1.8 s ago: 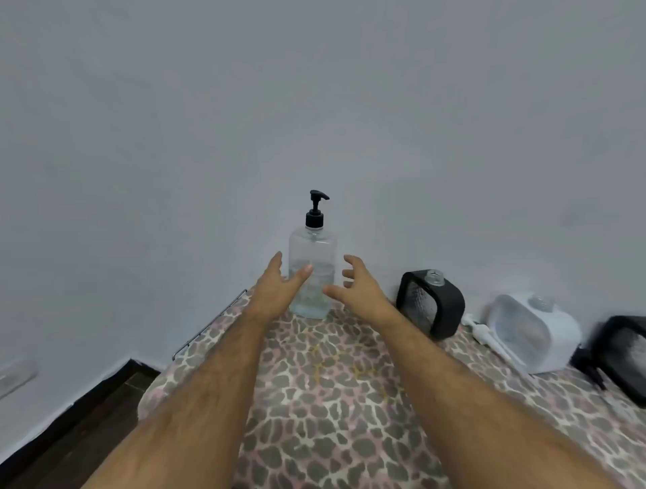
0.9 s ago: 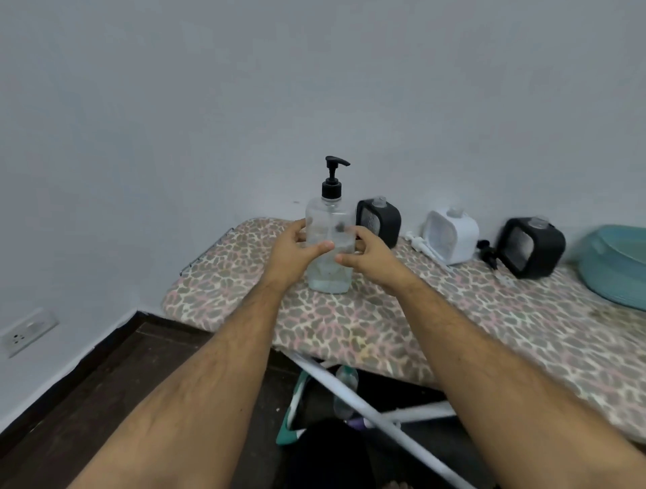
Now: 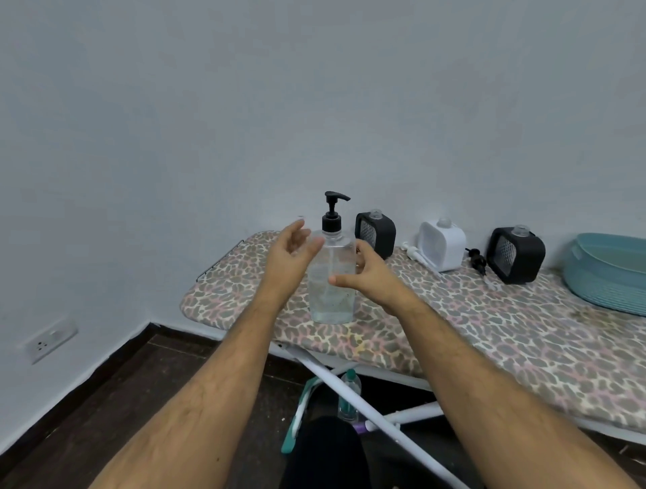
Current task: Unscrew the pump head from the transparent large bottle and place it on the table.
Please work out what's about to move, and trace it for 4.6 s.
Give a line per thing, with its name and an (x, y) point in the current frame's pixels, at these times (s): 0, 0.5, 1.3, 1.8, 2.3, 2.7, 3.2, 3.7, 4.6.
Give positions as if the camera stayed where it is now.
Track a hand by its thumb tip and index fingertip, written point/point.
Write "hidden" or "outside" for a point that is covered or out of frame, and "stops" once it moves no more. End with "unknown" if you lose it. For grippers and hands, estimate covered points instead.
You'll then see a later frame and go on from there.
black pump head with long tube: (332, 220) (331, 218) (332, 219) (330, 218) (329, 217) (329, 217) (317, 179) (295, 120) (292, 112)
left hand: (323, 238)/(305, 222) (330, 224)/(335, 213) (322, 221)/(314, 205) (351, 226)/(334, 198) (345, 225)/(330, 207) (337, 227)/(333, 208) (328, 186)/(321, 175) (306, 129)/(297, 114) (305, 126)/(296, 109)
right hand: (329, 280)/(341, 247) (315, 264)/(341, 231) (314, 266)/(342, 234) (317, 268)/(341, 233) (316, 269)/(341, 235) stops

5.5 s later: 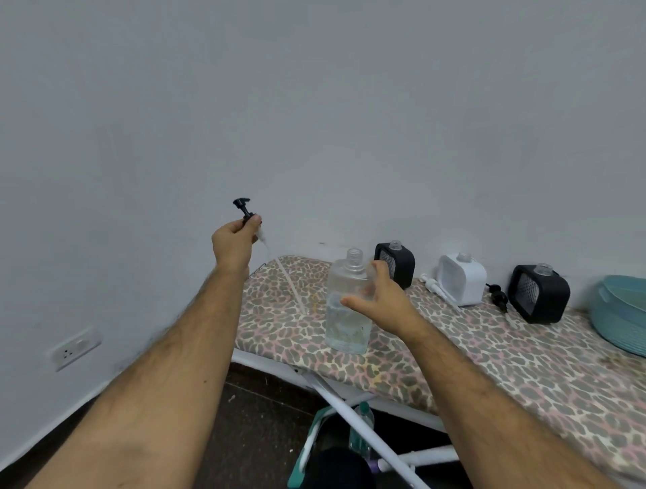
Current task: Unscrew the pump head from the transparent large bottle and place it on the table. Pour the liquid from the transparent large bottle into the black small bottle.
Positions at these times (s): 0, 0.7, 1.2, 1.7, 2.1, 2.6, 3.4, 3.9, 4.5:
black pump head with long tube: (249, 219) (281, 288) (280, 290) stops
small black square bottle: (395, 264) (395, 264) (395, 264) (395, 264) (395, 264) (395, 264) (397, 265) (400, 259) (449, 309)
left hand: (260, 217)/(259, 222) (292, 283)/(280, 300) (286, 287)/(274, 288) (340, 265)/(333, 259) (348, 294)/(324, 272) (420, 323)/(415, 313) (379, 240)/(382, 246) (388, 242)/(400, 246) (435, 285)/(442, 280)
right hand: (343, 299)/(364, 271) (342, 296)/(362, 264) (341, 298)/(360, 266) (344, 305)/(364, 258) (362, 323)/(367, 288) (420, 316)/(424, 303) (402, 263)/(415, 252) (406, 263)/(400, 257) (443, 311)/(445, 297)

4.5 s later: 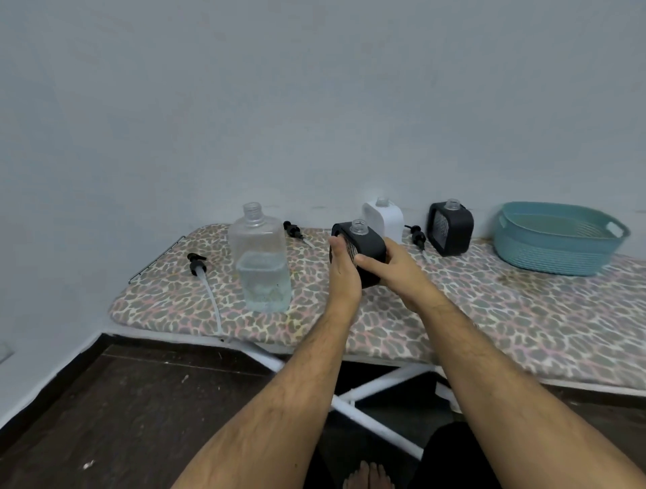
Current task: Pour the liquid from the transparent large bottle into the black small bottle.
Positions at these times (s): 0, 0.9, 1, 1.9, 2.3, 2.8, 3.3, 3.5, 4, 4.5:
large transparent bottle: (260, 261) (260, 261) (260, 261) (269, 266) (281, 264) (305, 258) (315, 258) (321, 258) (322, 256) (320, 252)
small black square bottle: (359, 253) (363, 279) (362, 278) (362, 277) (362, 276) (375, 277) stops
left hand: (336, 231)/(353, 226) (293, 278)/(294, 274) (267, 272)/(264, 267) (288, 270)/(268, 257) (296, 277)/(272, 252) (306, 274)/(292, 237) (310, 273)/(306, 238) (313, 272)/(312, 238) (310, 273)/(313, 237) (304, 270)/(311, 235)
right hand: (351, 256)/(358, 242) (355, 286)/(372, 263) (354, 286)/(372, 261) (344, 294)/(370, 267) (349, 296)/(367, 266) (361, 298)/(379, 270) stops

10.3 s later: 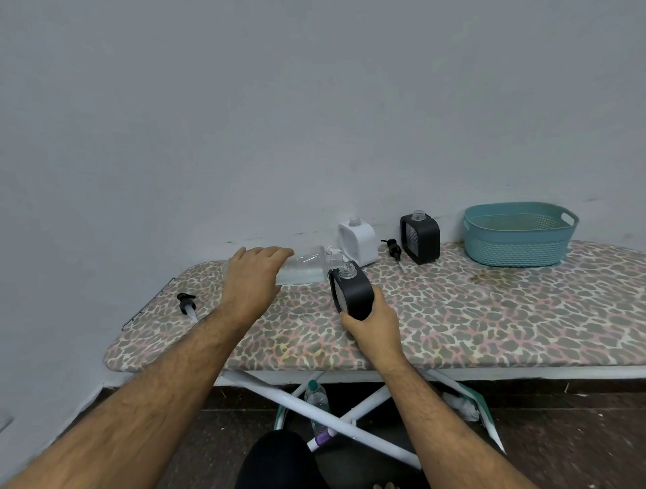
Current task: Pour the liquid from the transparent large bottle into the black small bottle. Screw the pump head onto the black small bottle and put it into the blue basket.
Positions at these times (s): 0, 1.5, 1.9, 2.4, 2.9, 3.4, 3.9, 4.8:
large transparent bottle: (290, 268) (273, 270) (236, 284) (228, 288) stops
black pump head with short tube: hidden hidden (269, 261) (269, 261) (269, 261) (269, 261) (277, 255) (284, 248)
left hand: (281, 285)/(289, 250) (283, 286)/(260, 265) (254, 291)/(228, 279) (251, 295)/(216, 284) (245, 311)/(214, 297) (312, 289)/(294, 276) (292, 255)/(284, 258) (289, 248)/(286, 259)
right hand: (343, 315)/(357, 288) (341, 315)/(354, 290) (342, 314)/(357, 289) (343, 314)/(358, 291) (344, 313)/(360, 292) (349, 309)/(366, 282) (351, 302)/(360, 278) (350, 301)/(358, 278)

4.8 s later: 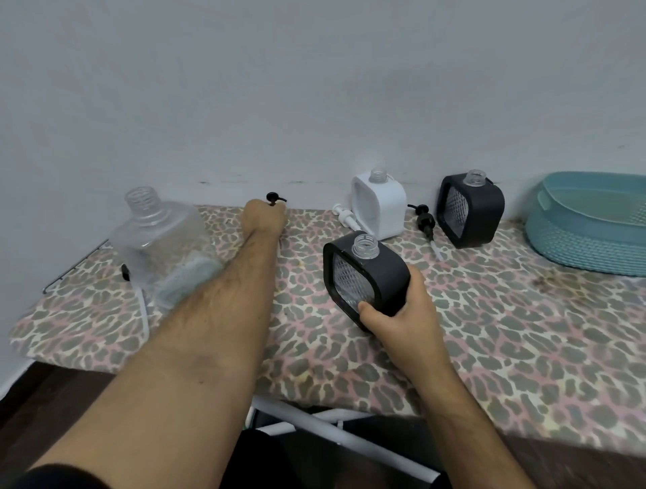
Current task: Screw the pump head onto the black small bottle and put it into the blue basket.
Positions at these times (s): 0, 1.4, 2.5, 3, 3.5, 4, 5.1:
small black square bottle: (365, 279) (370, 298) (373, 304) (372, 306) (370, 304) (374, 304) (376, 307)
black pump head with short tube: (275, 202) (357, 180) (375, 246) stops
left hand: (281, 202)/(277, 217) (367, 191)/(357, 169) (376, 259)/(382, 238) (397, 257)/(378, 226) (395, 261)/(386, 231) (388, 258)/(384, 241) (403, 256)/(381, 248)
right hand: (360, 304)/(378, 275) (380, 337)/(383, 276) (380, 303)/(381, 264) stops

